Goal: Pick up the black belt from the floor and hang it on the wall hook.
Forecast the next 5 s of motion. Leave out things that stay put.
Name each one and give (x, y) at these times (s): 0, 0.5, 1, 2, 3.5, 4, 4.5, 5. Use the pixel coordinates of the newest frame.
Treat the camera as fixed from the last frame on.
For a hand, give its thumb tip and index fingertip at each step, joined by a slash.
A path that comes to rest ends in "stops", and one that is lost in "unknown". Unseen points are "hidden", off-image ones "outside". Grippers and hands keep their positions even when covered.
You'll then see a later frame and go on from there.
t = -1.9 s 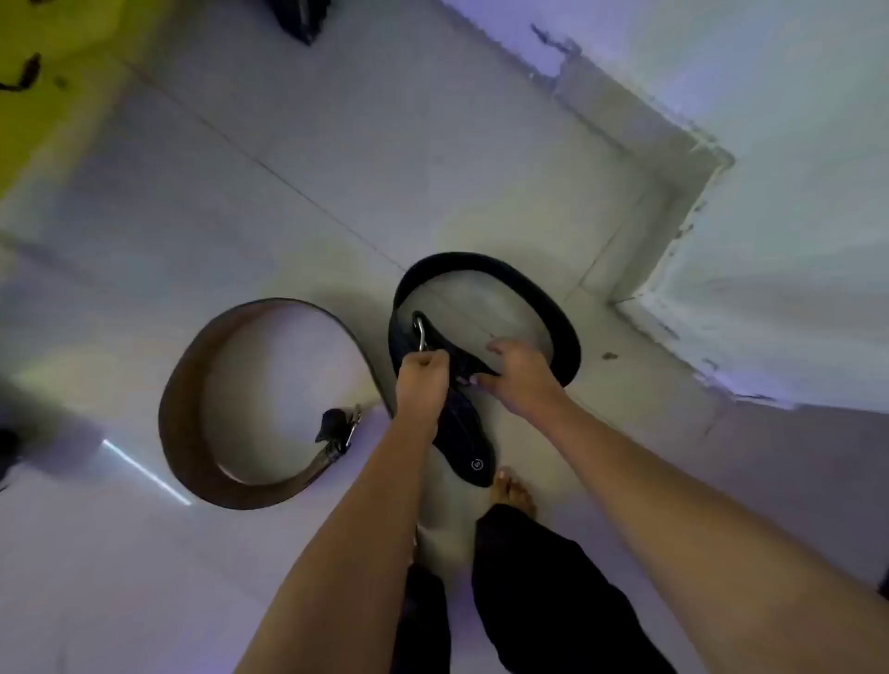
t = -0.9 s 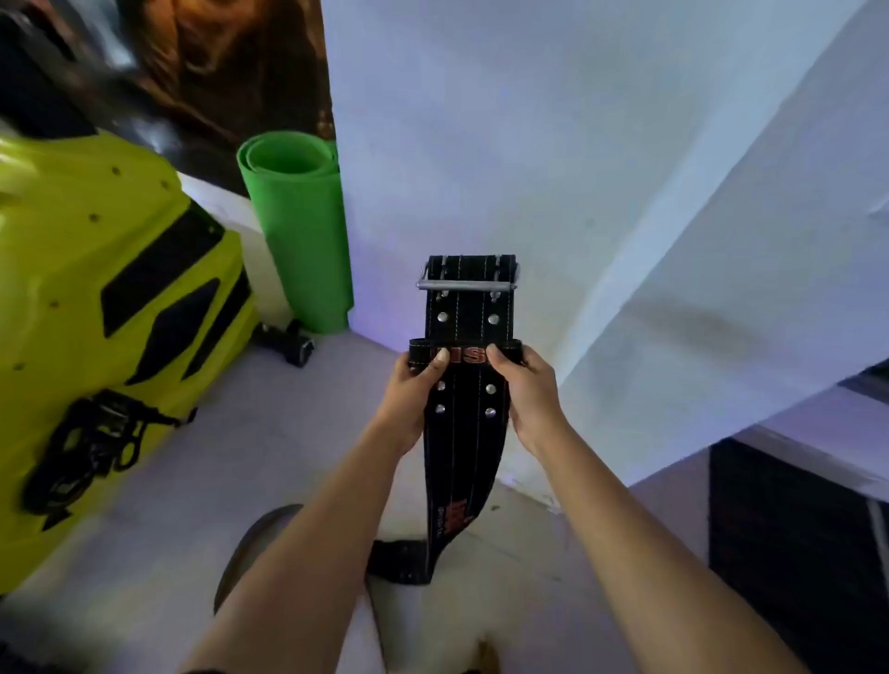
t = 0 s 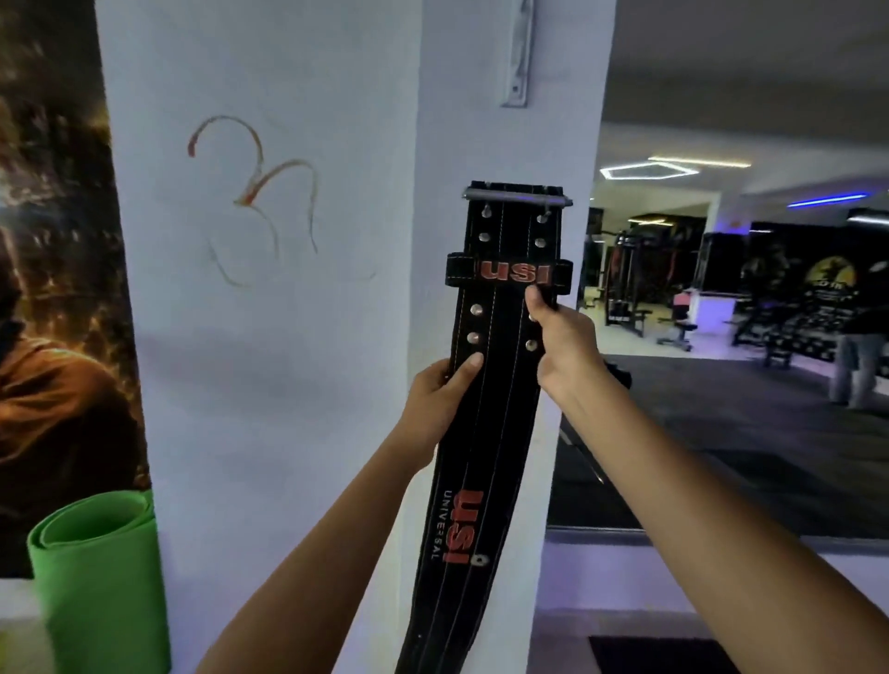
black USI weightlifting belt: (469, 486) (531, 500) (522, 502) (517, 497) (534, 536) (542, 530) (494, 459) (493, 333)
left hand: (481, 354)/(492, 368) (524, 478)/(525, 483) (517, 534)/(521, 518) (524, 329)/(526, 321) (504, 254)/(507, 220) (478, 211)/(491, 237) (475, 154)/(486, 185) (476, 71)/(488, 95)
right hand: (518, 286)/(514, 300) (546, 296)/(545, 295) (558, 302)/(556, 307) (520, 497)/(525, 488) (566, 285)/(565, 285) (557, 315)/(557, 292) (586, 154)/(543, 199) (563, 70)/(538, 115)

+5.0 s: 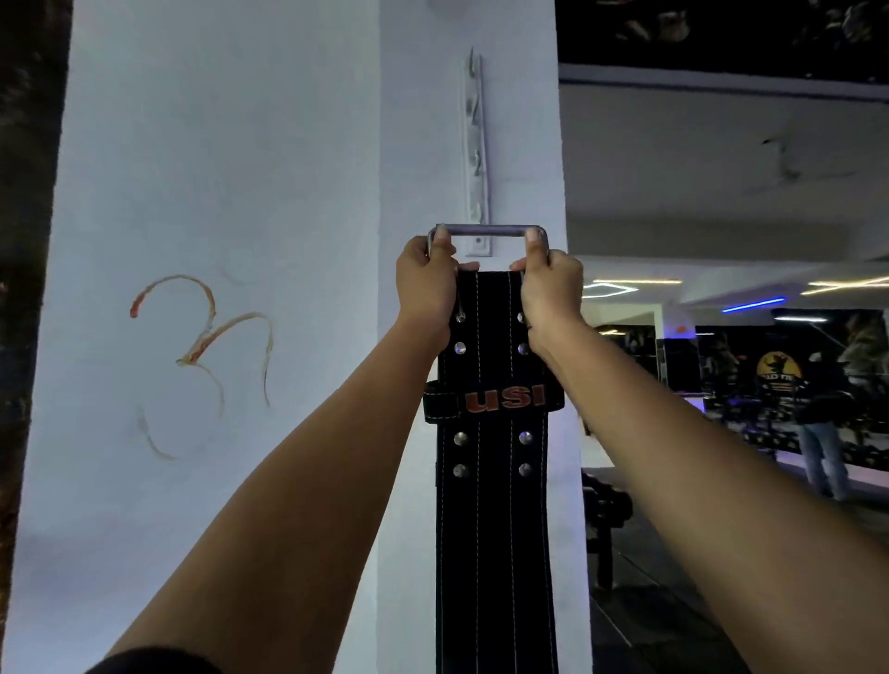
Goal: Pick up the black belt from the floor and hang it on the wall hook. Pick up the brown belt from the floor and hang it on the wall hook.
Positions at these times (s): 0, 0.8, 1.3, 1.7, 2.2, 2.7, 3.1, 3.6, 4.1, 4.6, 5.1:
black USI weightlifting belt: (493, 542) (497, 426) (482, 430) (479, 475) (489, 593) stops
left hand: (439, 229)/(454, 251) (453, 208)/(465, 226) (463, 227)/(461, 238) (465, 270)/(455, 289) (267, 609)/(279, 621) unknown
right hand: (532, 224)/(512, 267) (520, 210)/(505, 242) (515, 229)/(516, 262) (517, 290)/(529, 308) (388, 620)/(390, 634) unknown

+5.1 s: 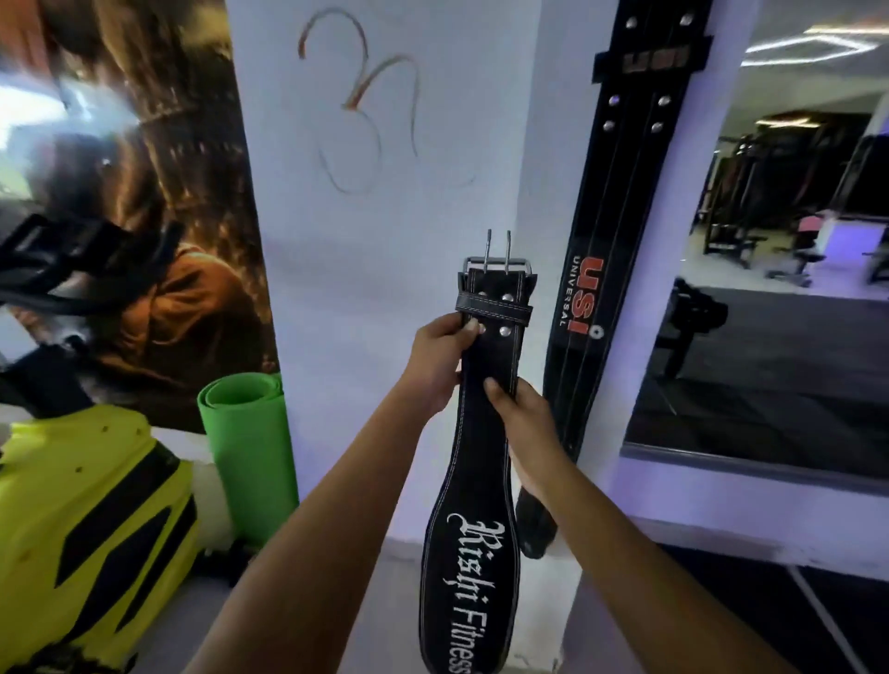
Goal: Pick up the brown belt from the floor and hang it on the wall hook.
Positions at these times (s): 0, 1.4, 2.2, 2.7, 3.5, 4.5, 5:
brown-lined Rishi Fitness belt: (475, 514) (670, 398) (665, 373) (676, 390) (652, 386) (660, 401) (683, 384)
left hand: (478, 327)/(486, 333) (659, 329)/(657, 334) (702, 151)/(730, 179) (697, 122)/(711, 127) (692, 131)/(707, 136) (703, 18)/(713, 52) outside
right hand: (482, 377)/(476, 374) (705, 148)/(720, 140) (735, 146)/(738, 137) (655, 428)/(644, 399) (695, 296)/(692, 264) (723, 90)/(745, 78) (772, 37)/outside

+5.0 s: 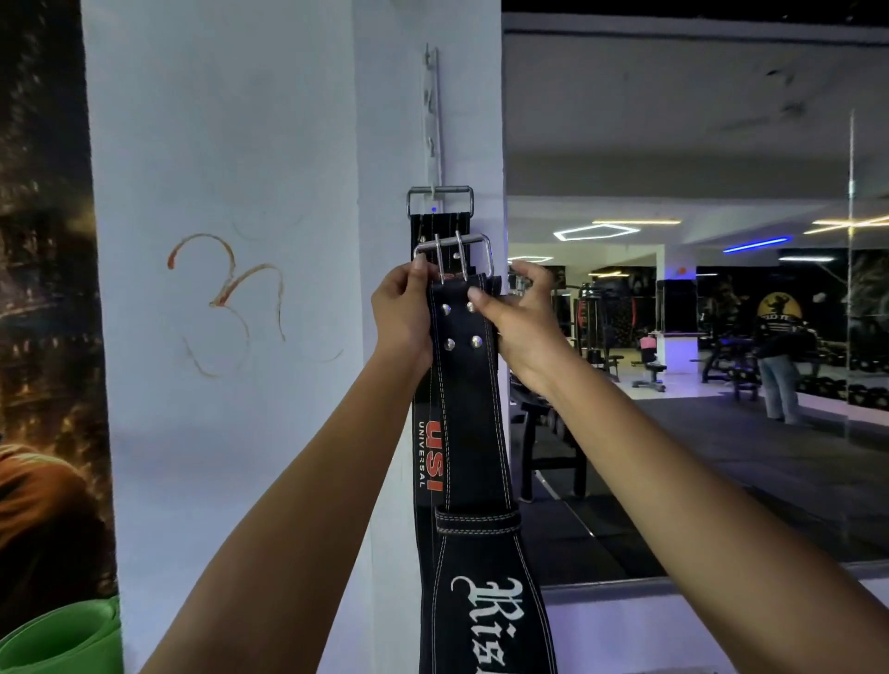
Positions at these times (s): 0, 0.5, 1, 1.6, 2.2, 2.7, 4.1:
brown-lined Rishi Fitness belt: (479, 549) (466, 458) (438, 358) (430, 303) (435, 298) (441, 306) (434, 344)
left hand: (423, 259)/(441, 275) (431, 221)/(450, 236) (409, 169)/(421, 178) (412, 140)/(419, 148) (415, 138)/(410, 149) (415, 158)/(412, 149) (427, 239)/(414, 206)
right hand: (465, 292)/(500, 266) (481, 225)/(471, 238) (451, 174)/(447, 186) (451, 143)/(450, 148) (446, 147)/(449, 148) (449, 159)/(454, 152) (452, 227)/(464, 199)

